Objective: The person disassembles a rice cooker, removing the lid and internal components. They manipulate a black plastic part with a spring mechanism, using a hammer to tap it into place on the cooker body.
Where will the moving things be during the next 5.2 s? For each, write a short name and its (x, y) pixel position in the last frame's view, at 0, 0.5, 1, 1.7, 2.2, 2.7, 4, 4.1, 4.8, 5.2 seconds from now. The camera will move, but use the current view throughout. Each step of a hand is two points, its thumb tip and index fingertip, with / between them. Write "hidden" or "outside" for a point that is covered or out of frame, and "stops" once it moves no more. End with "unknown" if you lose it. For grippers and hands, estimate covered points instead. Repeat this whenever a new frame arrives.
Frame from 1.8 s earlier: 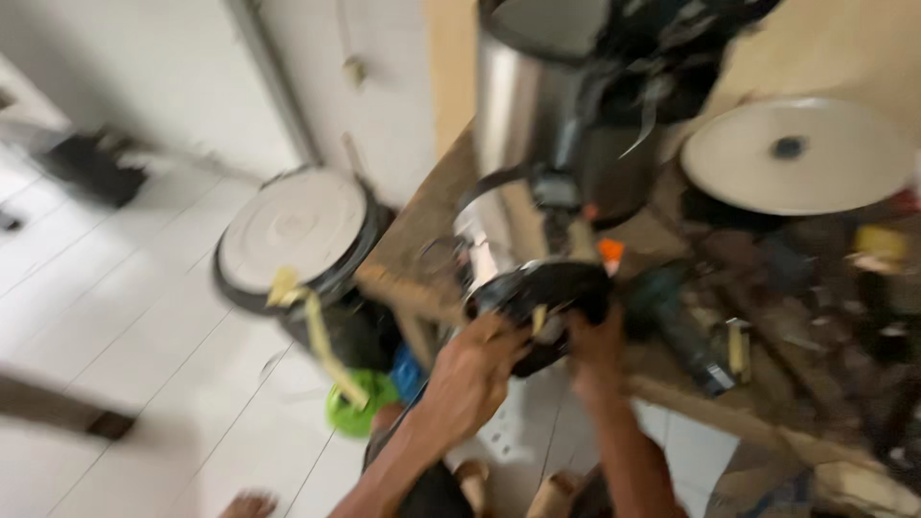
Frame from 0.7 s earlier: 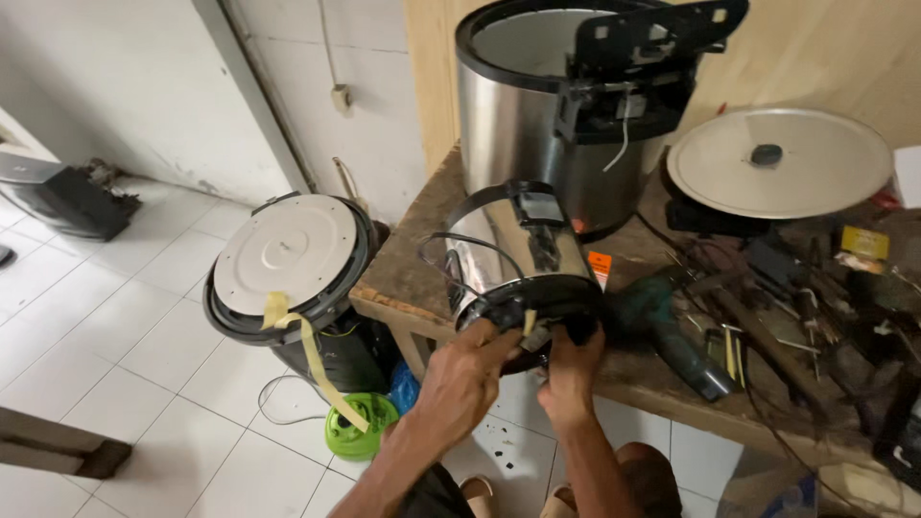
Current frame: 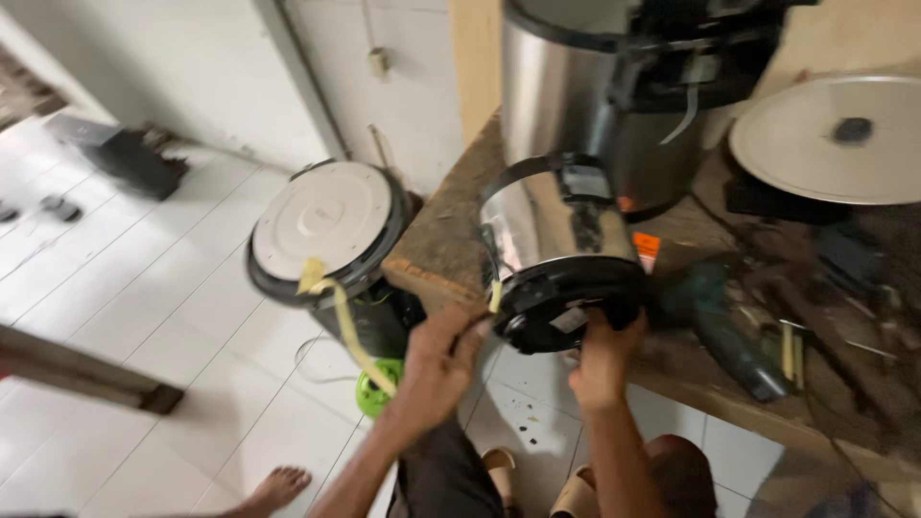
small steel rice cooker with black base and cord: (561, 252) (561, 249) (562, 249) (554, 221) (562, 239) (562, 238) (559, 260) (563, 258) (534, 249) (492, 267)
left hand: (484, 331)/(494, 324) (389, 274)/(386, 294) (410, 226)/(397, 277) (608, 293)/(601, 296) (287, 230)/(306, 225) unknown
right hand: (592, 310)/(633, 299) (581, 304)/(606, 289) (581, 302)/(613, 287) (625, 310)/(617, 288) (609, 317)/(615, 277) (611, 285)/(610, 282) (603, 305)/(638, 282) (605, 301)/(644, 279) (583, 282)/(629, 245) (528, 273)/(572, 226)

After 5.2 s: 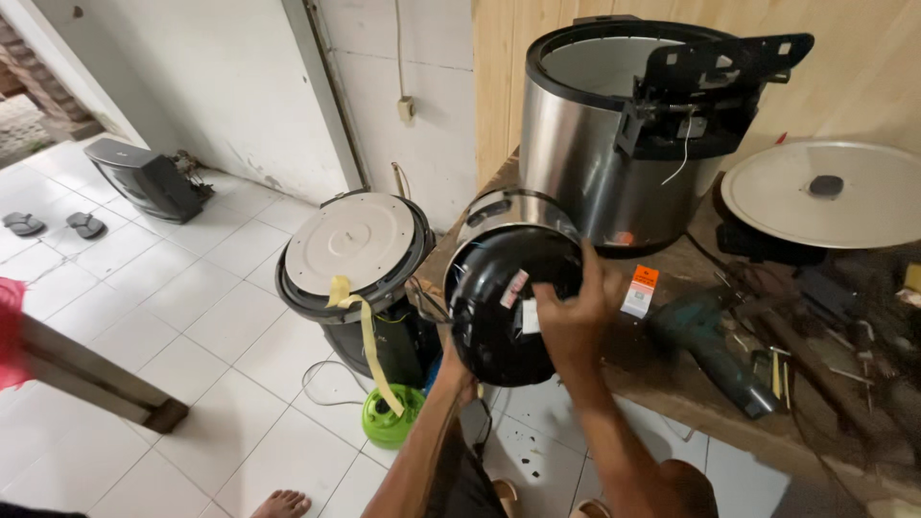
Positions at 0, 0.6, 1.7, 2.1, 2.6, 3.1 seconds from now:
small steel rice cooker with black base and cord: (514, 285) (518, 270) (461, 305) (392, 366) (288, 427) (244, 434)
left hand: (489, 327)/(500, 344) (495, 333)/(508, 340) (438, 358)/(445, 365) (370, 435)/(374, 453) outside (270, 497)/(276, 480)
right hand: (547, 289)/(586, 249) (543, 243)/(574, 224) (481, 274)/(477, 269) (411, 334)/(406, 330) (363, 347)/(357, 341) (487, 496)/(464, 466)

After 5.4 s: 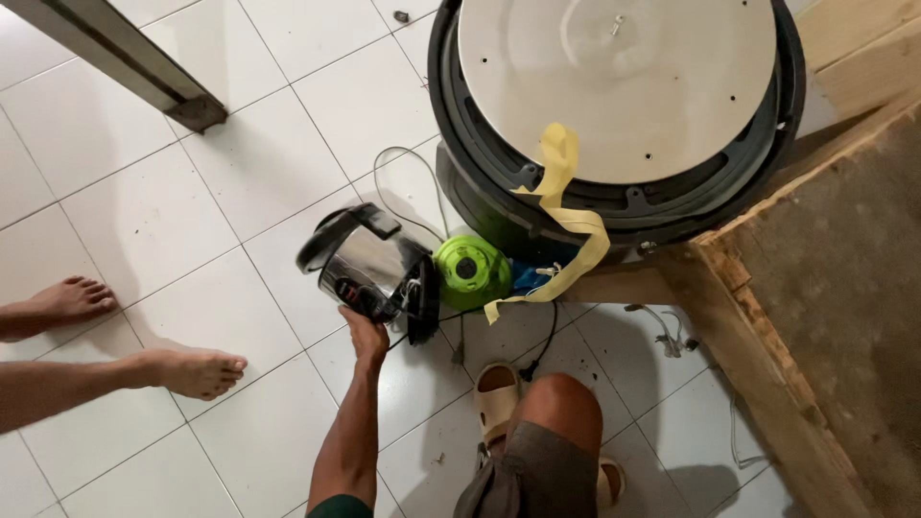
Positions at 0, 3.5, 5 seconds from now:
small steel rice cooker with black base and cord: (371, 270) hidden outside
left hand: (379, 324)/(335, 302) outside unknown

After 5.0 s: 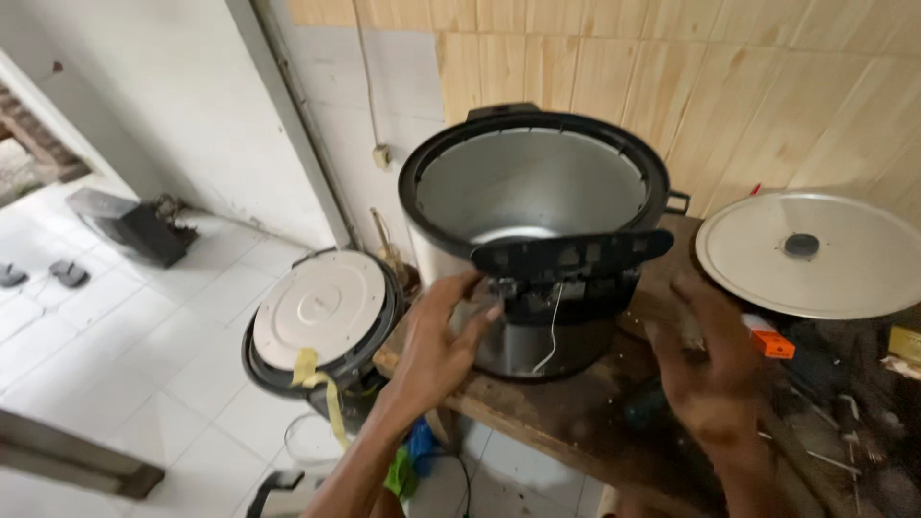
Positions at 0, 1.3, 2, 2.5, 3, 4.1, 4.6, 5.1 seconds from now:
black plastic hinge plate with spring: (571, 256) (562, 234) (549, 217) (550, 215) (556, 223) (566, 234) (580, 237) (602, 228)
left hand: (497, 317)/(487, 279) (494, 282)/(495, 285) (495, 273)/(486, 270) (503, 282)/(492, 279) (510, 291)/(493, 278) (512, 321)/(497, 297) outside/(401, 460) unknown
right hand: (658, 328)/(678, 291) (631, 271)/(636, 256) (611, 281)/(627, 252) (625, 277)/(629, 255) (627, 278)/(630, 255) (628, 287)/(632, 260) (622, 290)/(646, 260) (624, 273)/(652, 256)

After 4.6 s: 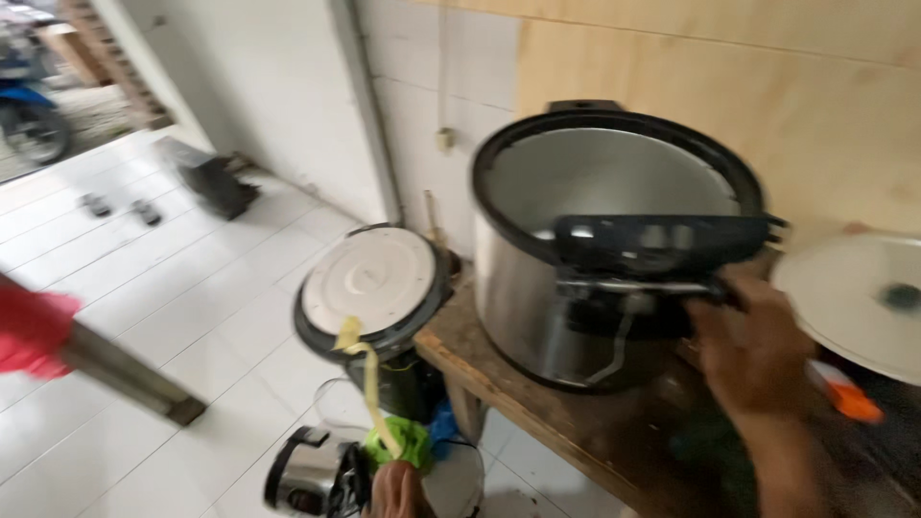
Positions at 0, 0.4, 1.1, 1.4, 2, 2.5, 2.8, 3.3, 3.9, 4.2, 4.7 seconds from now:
black plastic hinge plate with spring: (659, 248) (685, 242) (638, 244) (629, 229) (636, 251) (638, 241) (642, 273) (644, 268) (645, 265) (642, 270) (631, 262)
right hand: (698, 311)/(730, 283) (701, 294)/(737, 280) (718, 299)/(711, 276) (702, 282)/(702, 285) (689, 303)/(711, 286) (698, 286)/(713, 277) (706, 307)/(716, 296) (701, 300)/(718, 284) (689, 316)/(719, 293) (690, 316)/(713, 283) (710, 303)/(718, 314)

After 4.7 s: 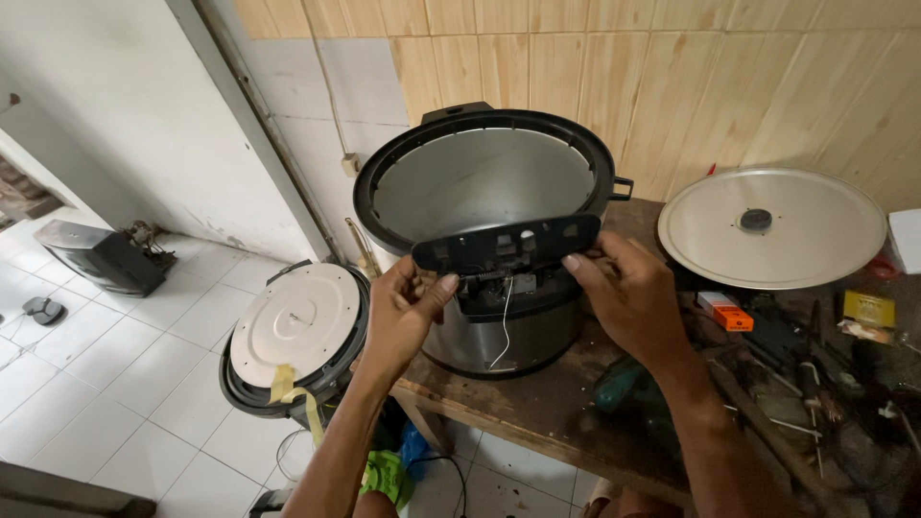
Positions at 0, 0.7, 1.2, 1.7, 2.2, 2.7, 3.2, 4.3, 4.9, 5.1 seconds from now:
black plastic hinge plate with spring: (507, 248) (507, 240) (514, 248) (514, 250) (515, 253) (503, 224) (496, 225) (503, 229) (513, 253) (512, 254)
left hand: (453, 290)/(445, 286) (456, 307)/(450, 310) (457, 300)/(452, 313) (452, 297)/(444, 272) (447, 292)/(459, 272) (442, 272)/(449, 254) (446, 290)/(447, 248) (453, 299)/(438, 242) (453, 303)/(446, 286) (454, 299)/(453, 288)
right hand: (575, 268)/(587, 275) (567, 267)/(576, 254) (562, 278)/(573, 241) (557, 281)/(570, 241) (577, 274)/(583, 242) (570, 255)/(575, 239) (565, 281)/(576, 254) (560, 258)/(578, 243) (570, 275)/(572, 255) (574, 281)/(580, 262)

